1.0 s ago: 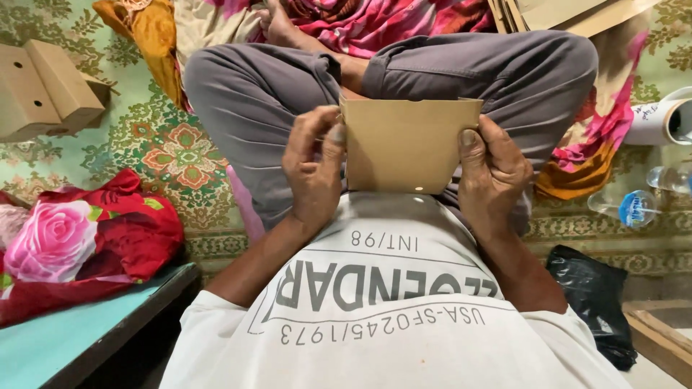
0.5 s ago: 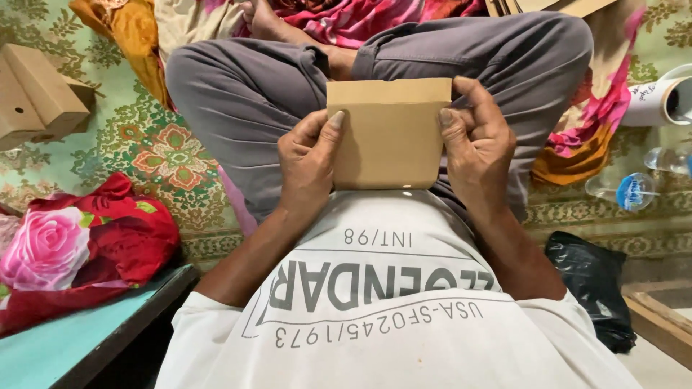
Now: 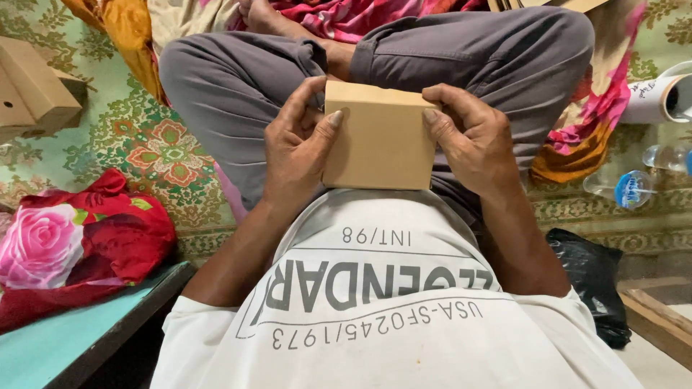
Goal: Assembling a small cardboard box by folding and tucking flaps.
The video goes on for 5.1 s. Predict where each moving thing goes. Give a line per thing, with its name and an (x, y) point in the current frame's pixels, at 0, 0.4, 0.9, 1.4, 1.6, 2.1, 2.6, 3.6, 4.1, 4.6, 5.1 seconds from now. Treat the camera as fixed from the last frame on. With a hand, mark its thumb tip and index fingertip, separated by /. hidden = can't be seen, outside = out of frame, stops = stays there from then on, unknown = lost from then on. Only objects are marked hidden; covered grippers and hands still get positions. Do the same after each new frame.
small brown cardboard box: (378, 137) (376, 147) (380, 155) (376, 154) (375, 152) (372, 148) (371, 145) (375, 138) (374, 139) (372, 143) (368, 147)
left hand: (337, 115)/(317, 79) (340, 122)/(337, 99) (353, 131)/(343, 113) (347, 133)/(335, 115) (343, 124)/(332, 113) (340, 119)/(327, 114) (332, 116)/(315, 99) (347, 121)/(334, 79) (317, 100)/(334, 73) (383, 150)/(387, 96) (381, 139)/(381, 99)
right hand: (427, 111)/(425, 93) (418, 121)/(418, 106) (418, 131)/(418, 117) (416, 128)/(415, 116) (413, 115)/(411, 107) (404, 106)/(406, 101) (402, 116)/(399, 105) (416, 154)/(427, 116) (410, 163)/(432, 121) (400, 168)/(415, 142) (395, 164)/(406, 143)

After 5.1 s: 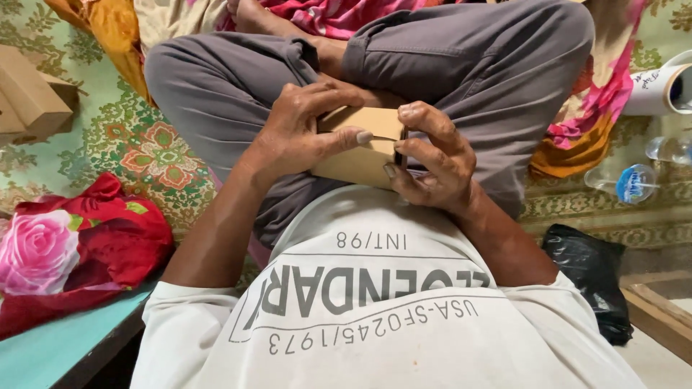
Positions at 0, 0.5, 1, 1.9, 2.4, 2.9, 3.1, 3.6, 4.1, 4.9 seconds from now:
small brown cardboard box: (358, 148) (361, 146) (359, 139) (400, 157) (400, 137) (381, 151) (378, 151) (377, 151) (378, 112) (410, 105)
left hand: (371, 139)/(369, 99) (374, 146)/(369, 101) (310, 96)/(323, 77) (365, 82)/(394, 91) (345, 90)/(374, 97) (337, 90)/(374, 102) (335, 89)/(373, 104) (330, 88)/(367, 100) (315, 80)/(340, 85) (397, 140)/(377, 67)
right hand: (386, 164)/(395, 143) (389, 151)/(397, 122) (408, 120)/(404, 87) (365, 125)/(353, 112) (461, 115)/(445, 86) (425, 112)/(421, 105) (424, 111)/(421, 108) (426, 133)/(425, 90) (443, 127)/(446, 76) (483, 74)/(449, 66)

